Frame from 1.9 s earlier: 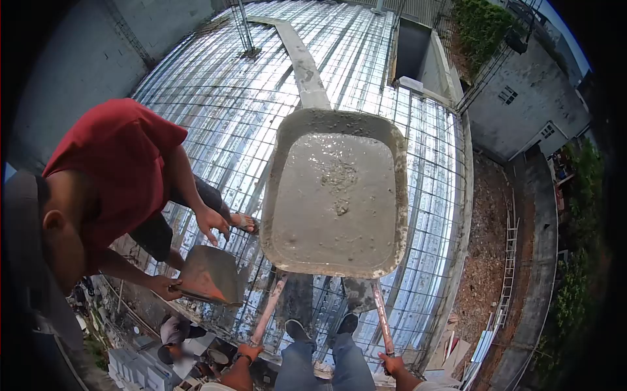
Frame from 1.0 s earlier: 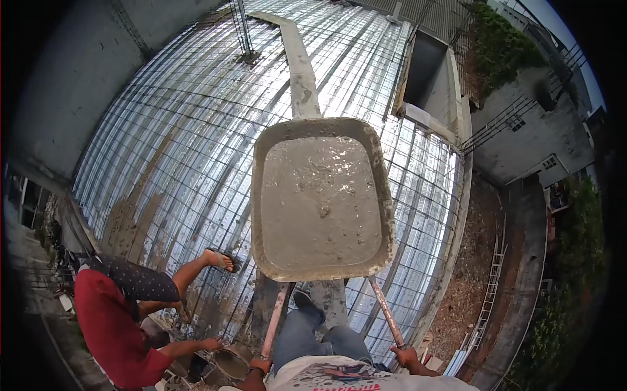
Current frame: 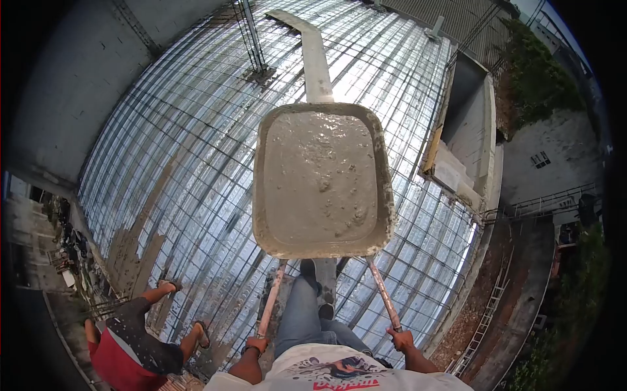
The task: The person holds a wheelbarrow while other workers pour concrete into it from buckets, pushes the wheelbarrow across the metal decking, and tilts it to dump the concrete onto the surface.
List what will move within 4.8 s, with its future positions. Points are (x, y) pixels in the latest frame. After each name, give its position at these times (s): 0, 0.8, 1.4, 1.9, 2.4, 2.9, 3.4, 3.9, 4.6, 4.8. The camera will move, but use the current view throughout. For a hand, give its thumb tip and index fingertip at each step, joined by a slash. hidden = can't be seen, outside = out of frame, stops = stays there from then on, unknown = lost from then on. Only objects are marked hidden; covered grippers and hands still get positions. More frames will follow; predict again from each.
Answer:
wheelbarrow with red handles: (322, 188) (314, 80) (317, 31) (314, 17) (311, 9) outside outside outside outside outside
left hand: (270, 339)/(261, 345) (261, 182)/(251, 193) (276, 76)/(269, 82) (290, 42)/(285, 47) (299, 31)/(293, 36) (306, 20)/(301, 25) (299, 6)/(297, 7) outside outside outside
right hand: (388, 330)/(394, 341) (381, 182)/(394, 195) (367, 77)/(380, 89) (370, 47)/(374, 52) (369, 21)/(374, 24) (353, 2)/(360, 4) outside outside outside outside

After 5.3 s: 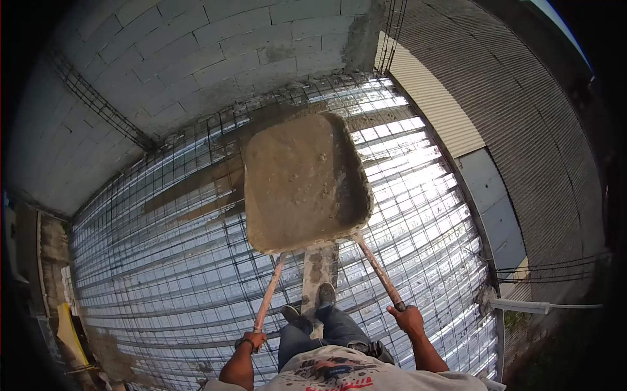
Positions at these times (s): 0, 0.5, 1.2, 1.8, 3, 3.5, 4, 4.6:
wheelbarrow with red handles: (307, 190) (297, 177) (311, 110) (278, 14) (290, 21) (294, 21) (273, 38) (300, 150)
left hand: (265, 337)/(260, 343) (266, 324)/(259, 333) (229, 248)/(225, 245) (175, 79)/(172, 82) outside outside outside/(192, 7) (215, 220)/(234, 220)
right hand: (390, 308)/(403, 318) (400, 272)/(417, 273) (460, 124)/(458, 131) outside outside outside outside (455, 182)/(430, 185)

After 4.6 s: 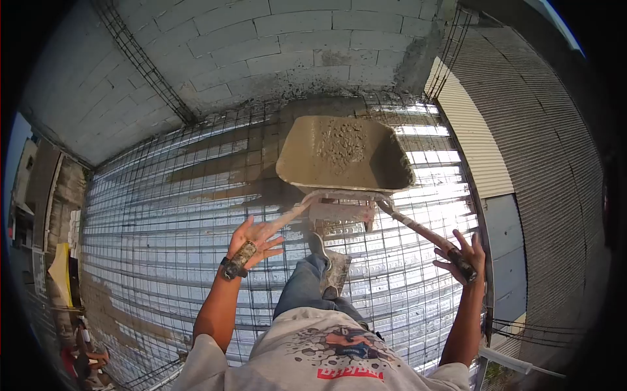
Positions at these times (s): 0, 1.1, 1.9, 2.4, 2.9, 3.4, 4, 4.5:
wheelbarrow with red handles: (345, 170) outside outside outside outside outside hidden outside
left hand: (249, 216)/(266, 220) outside unknown
right hand: (478, 233)/(455, 229) outside unknown

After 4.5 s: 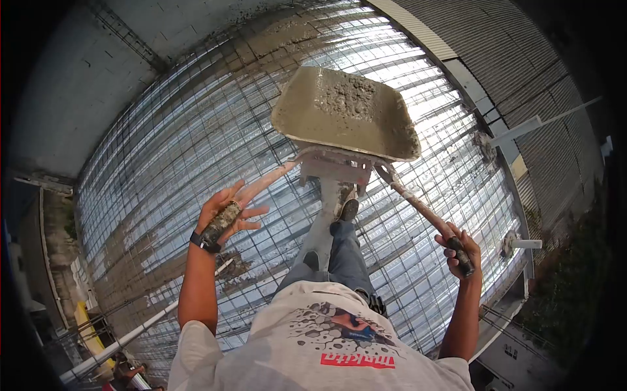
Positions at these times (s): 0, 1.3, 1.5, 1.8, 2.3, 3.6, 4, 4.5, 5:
wheelbarrow with red handles: (345, 129) outside outside outside outside outside outside outside outside
left hand: (227, 188)/(251, 184) outside outside outside outside outside outside outside outside
right hand: (467, 231)/(450, 225) outside outside outside outside outside outside outside outside

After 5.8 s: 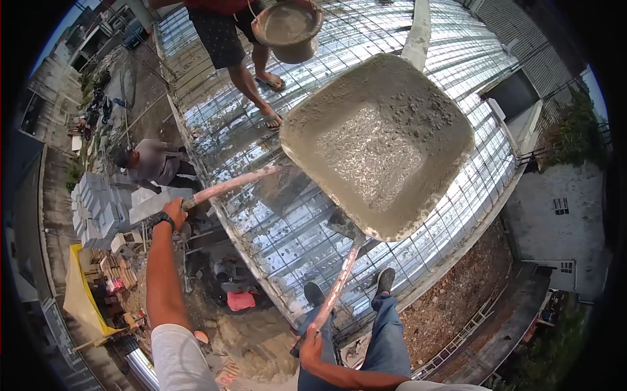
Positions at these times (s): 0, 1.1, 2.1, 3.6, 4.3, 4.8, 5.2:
wheelbarrow with red handles: (372, 151) (352, 170) (342, 165) (349, 147) (370, 160) (340, 165) (340, 165)
left hand: (185, 214)/(181, 203) (201, 253)/(195, 240) (188, 222)/(180, 214) (275, 337)/(255, 332) (316, 335)/(305, 332) (285, 361)/(279, 361) (252, 362)/(251, 360)
right hand: (313, 324)/(305, 332) (312, 321)/(312, 327) (305, 313)/(298, 327) (306, 317)/(316, 325) (419, 274)/(422, 276) (392, 289)/(397, 289) (325, 308)/(335, 307)

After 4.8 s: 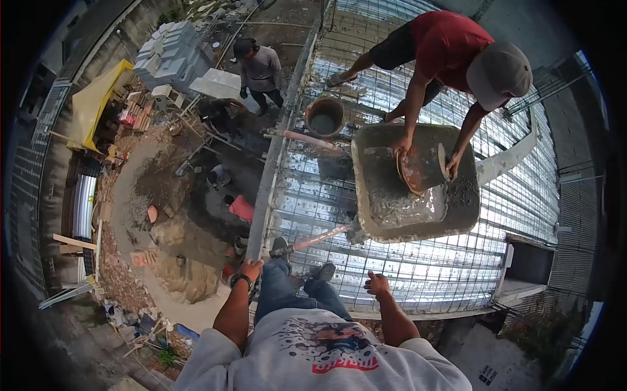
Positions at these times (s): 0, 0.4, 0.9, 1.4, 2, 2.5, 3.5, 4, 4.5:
left hand: (264, 261)/(254, 260) (234, 244)/(229, 245) (220, 247)/(216, 249) (228, 304)/(227, 306) (239, 287)/(235, 287) (234, 290)/(231, 291) (226, 283)/(224, 285) stops
right hand: (369, 271)/(368, 277) (332, 243)/(333, 250) (321, 240)/(327, 245) (325, 221)/(328, 227) (341, 225)/(346, 231) (313, 215)/(319, 221) (301, 217)/(308, 224) (305, 219)/(310, 223) (299, 220)/(306, 226)

